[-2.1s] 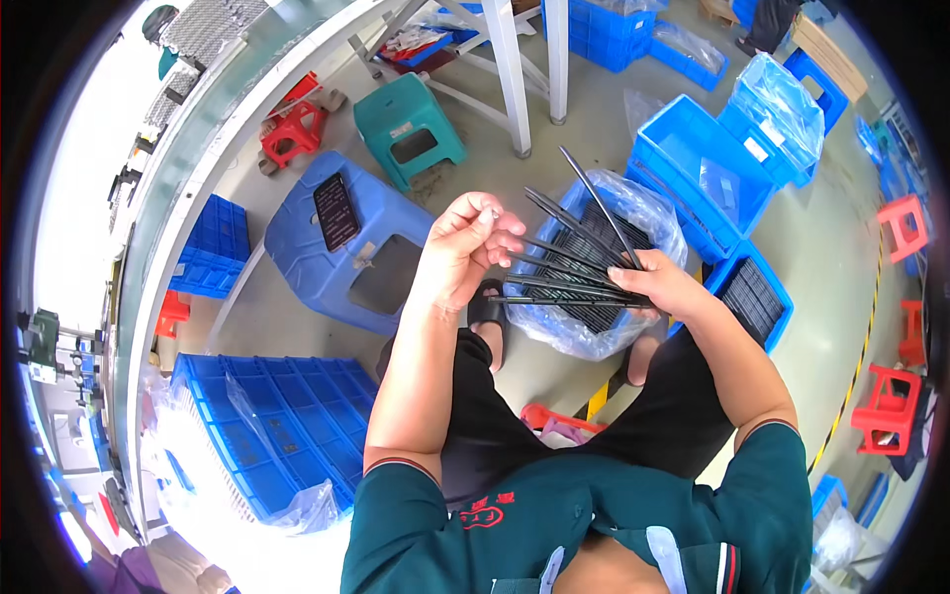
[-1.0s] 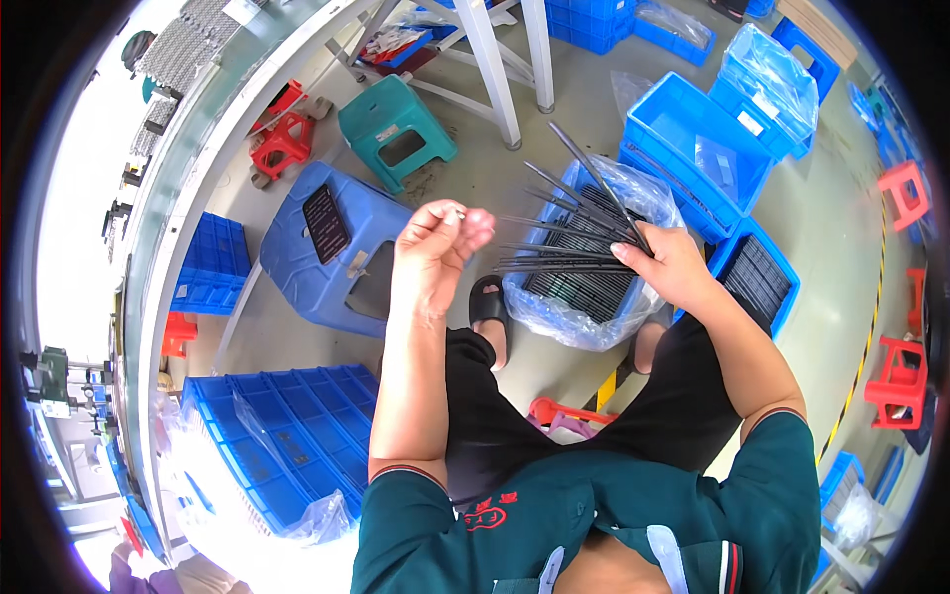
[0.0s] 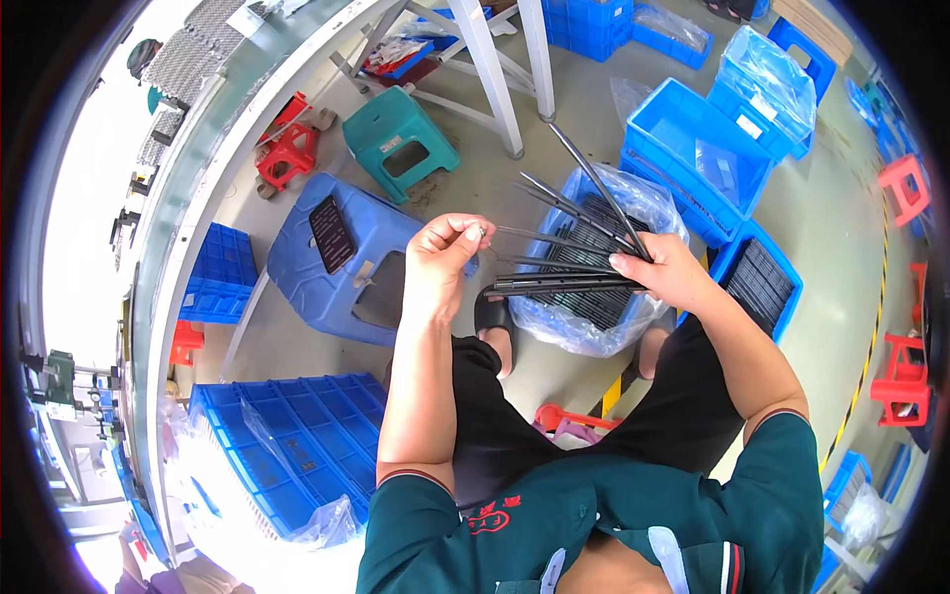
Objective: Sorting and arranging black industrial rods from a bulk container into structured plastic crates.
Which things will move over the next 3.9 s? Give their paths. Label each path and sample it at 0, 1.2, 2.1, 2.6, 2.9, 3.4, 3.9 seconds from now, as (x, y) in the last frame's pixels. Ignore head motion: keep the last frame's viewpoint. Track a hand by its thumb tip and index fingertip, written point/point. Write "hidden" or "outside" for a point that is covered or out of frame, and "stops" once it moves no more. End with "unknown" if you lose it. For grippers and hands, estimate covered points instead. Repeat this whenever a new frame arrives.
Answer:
bunch of black rods: (582, 247) (580, 256) (573, 264) (577, 266) (569, 293) (570, 306) (567, 302)
left hand: (479, 226)/(483, 223) (490, 236)/(496, 232) (502, 253)/(506, 239) (474, 245)/(476, 237) (478, 235)/(484, 228) (483, 250)/(484, 246) (466, 240)/(469, 233)
right hand: (613, 261)/(621, 270) (611, 268)/(621, 277) (605, 270)/(616, 282) (607, 275)/(619, 286) (602, 298)/(614, 313) stops

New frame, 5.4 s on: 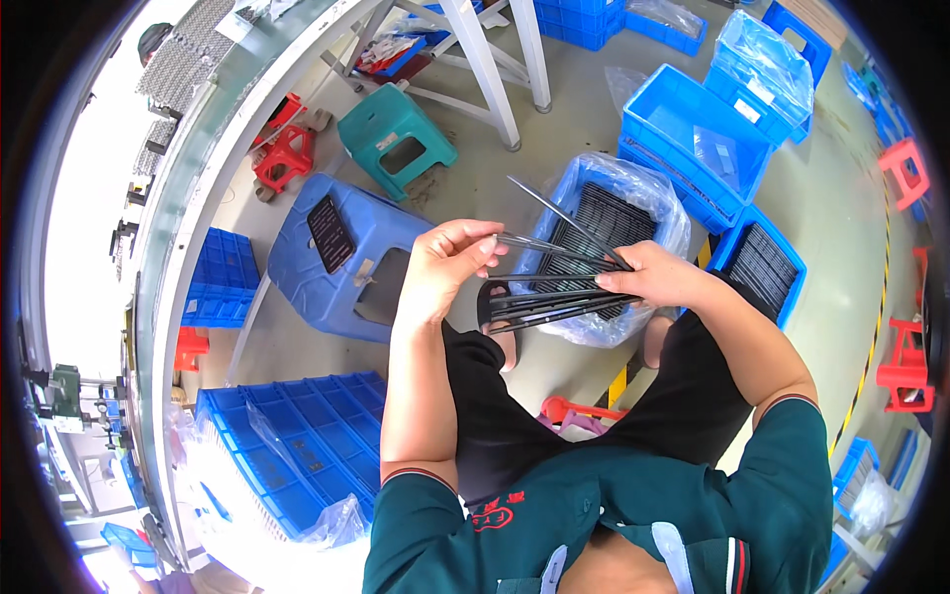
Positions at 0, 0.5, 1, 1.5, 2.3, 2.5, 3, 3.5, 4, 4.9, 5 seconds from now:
bunch of black rods: (567, 282) (566, 295) (563, 324) (559, 329) (566, 266) (565, 255) (628, 230) (779, 263) (740, 286) hidden hidden
left hand: (493, 241)/(498, 228) (455, 231)/(461, 228) (475, 228)/(479, 229) (474, 236)/(490, 236) (430, 201)/(445, 209) (455, 195)/(474, 203) (579, 156)/(594, 175) (573, 172)/(580, 188) (552, 191)/(556, 207) (541, 200)/(544, 214) (541, 200)/(545, 214)
right hand: (599, 281)/(617, 290) (597, 295)/(616, 301) (596, 326)/(605, 326) (597, 331)/(603, 331) (610, 319)/(606, 290) (607, 295)/(606, 261) (665, 269)/(669, 236) (768, 282)/(776, 288) (744, 295)/(750, 296) (762, 283)/(775, 270) (761, 284)/(773, 272)

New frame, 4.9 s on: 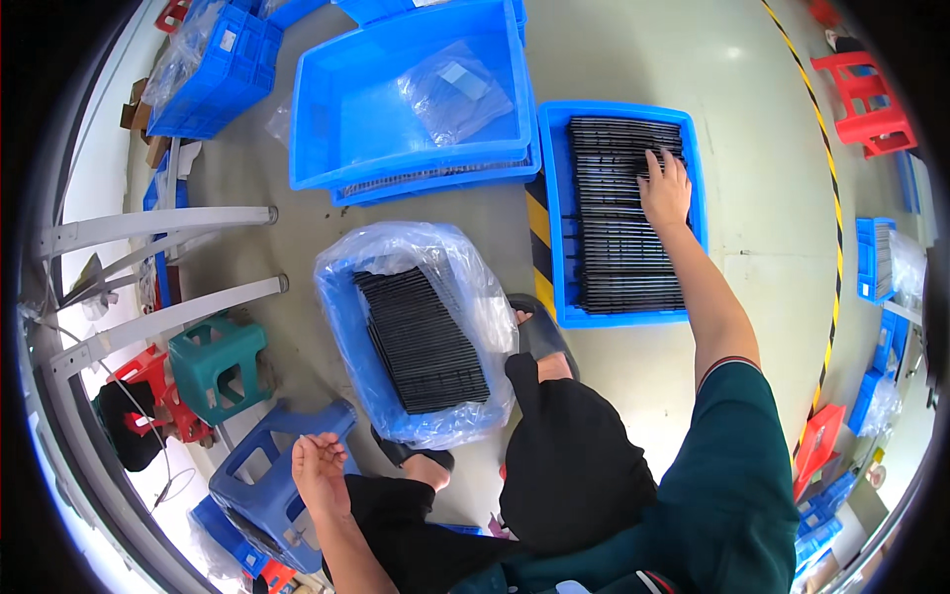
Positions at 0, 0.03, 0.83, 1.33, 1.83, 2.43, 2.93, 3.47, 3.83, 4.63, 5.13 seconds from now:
bunch of black rods: hidden hidden hidden hidden hidden hidden hidden (435, 281) (443, 291) (318, 388) (270, 476)
left hand: (303, 438)/(317, 443) (303, 437)/(318, 442) (301, 450)/(317, 455) (287, 500)/(303, 501) (271, 550)/(288, 547) (266, 566)/(290, 561) (266, 569)/(291, 566) (271, 566)/(291, 565) (267, 565)/(284, 564) (251, 533)/(264, 533) (254, 536)/(267, 532)
right hand: (643, 175)/(649, 148) (643, 178)/(649, 152) (657, 145)/(659, 138) (388, 267)/(379, 262) (449, 318)/(447, 311) (431, 253)/(424, 239) (433, 266)/(434, 259) (431, 279)/(433, 268) (463, 285)/(465, 276) (341, 402)/(377, 386) (318, 498)/(342, 489)

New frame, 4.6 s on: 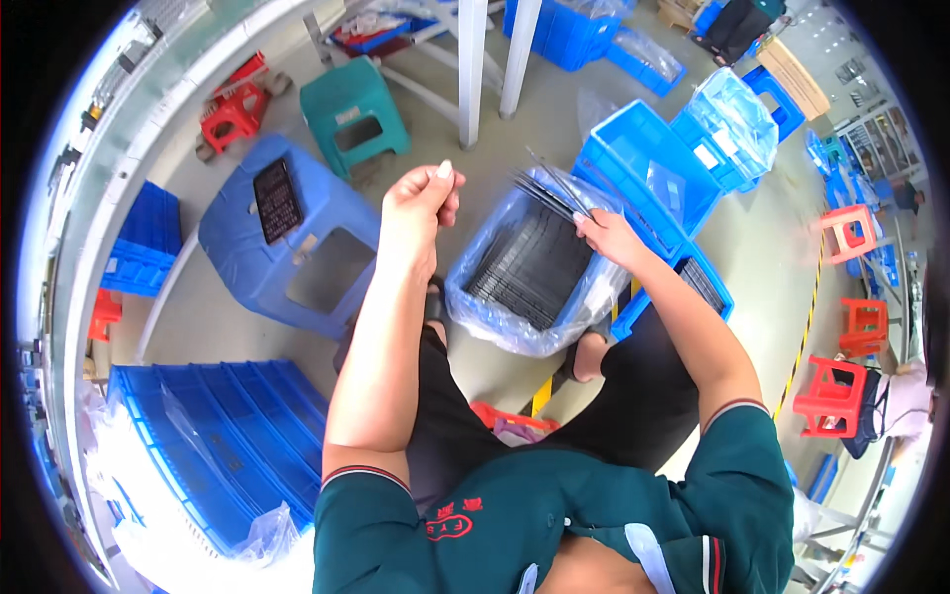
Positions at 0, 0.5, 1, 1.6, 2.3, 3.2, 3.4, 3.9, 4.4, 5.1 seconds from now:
bunch of black rods: (564, 199) (603, 180) (564, 201) (565, 202) (564, 211) (558, 220) (560, 217) (557, 219) (552, 229) (538, 252)
left hand: (454, 164)/(463, 180) (461, 168)/(472, 183) (460, 178)/(474, 183) (478, 190)/(487, 188) (458, 192)/(461, 187) (464, 209)/(472, 203) (472, 206)/(485, 199) (478, 212)/(478, 202) (472, 204)/(474, 195) (464, 195)/(466, 191)
right hand: (581, 218)/(589, 237) (618, 218)/(617, 233) (600, 235)/(612, 243) (601, 231)/(612, 233) (600, 235)/(614, 240) (599, 241)/(616, 239) (599, 240)/(614, 240) (593, 242)/(609, 243) (590, 247)/(610, 250) (578, 263)/(603, 265)

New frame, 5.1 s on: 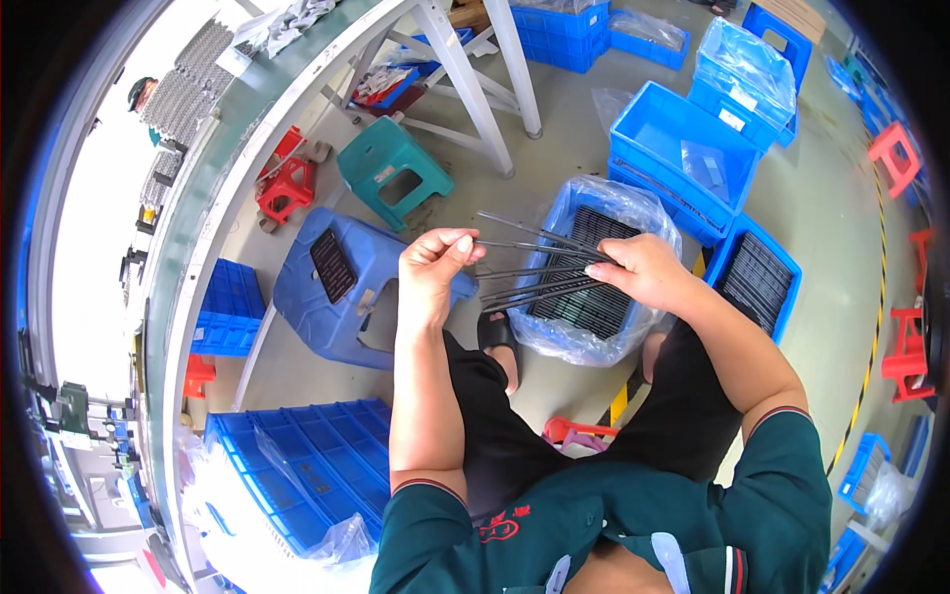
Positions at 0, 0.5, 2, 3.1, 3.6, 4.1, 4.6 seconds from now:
bunch of black rods: (552, 270) (552, 276) (555, 282) (671, 223) (767, 324) (749, 292) (749, 288)
left hand: (467, 238)/(471, 233) (463, 250)/(467, 242) (462, 250)/(465, 242) (478, 228)/(483, 224) (525, 234)/(529, 233) (506, 243)/(507, 242) (514, 242)/(514, 244)
right hand: (591, 272)/(619, 268) (591, 278)/(617, 272) (592, 287)/(611, 284) (697, 261)/(713, 242) (770, 349)/(777, 354) (755, 307)/(764, 311) (764, 305)/(767, 296)

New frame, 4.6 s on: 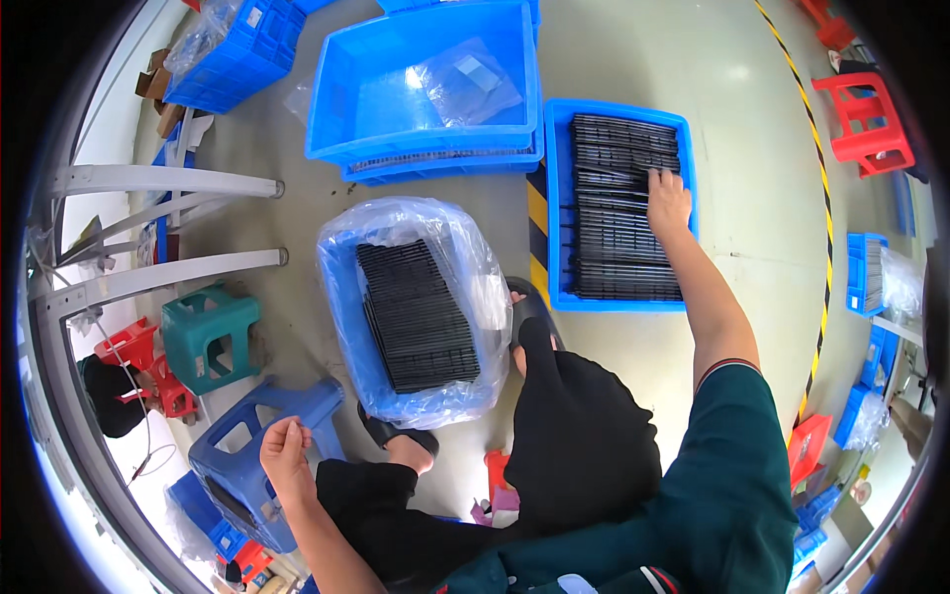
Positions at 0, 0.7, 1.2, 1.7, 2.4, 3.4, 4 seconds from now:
left hand: (293, 424)/(296, 420) (294, 429)/(296, 425) (294, 430)/(296, 424) (296, 425)/(298, 420) (292, 451)/(294, 442) (274, 517)/(269, 506) (270, 514)/(267, 503)
right hand: (655, 190)/(654, 174) (640, 187)/(646, 179) (640, 187)/(641, 186) (641, 156)/(643, 156) (517, 146)/(518, 142) (410, 385)/(409, 381) (413, 385)/(411, 379)

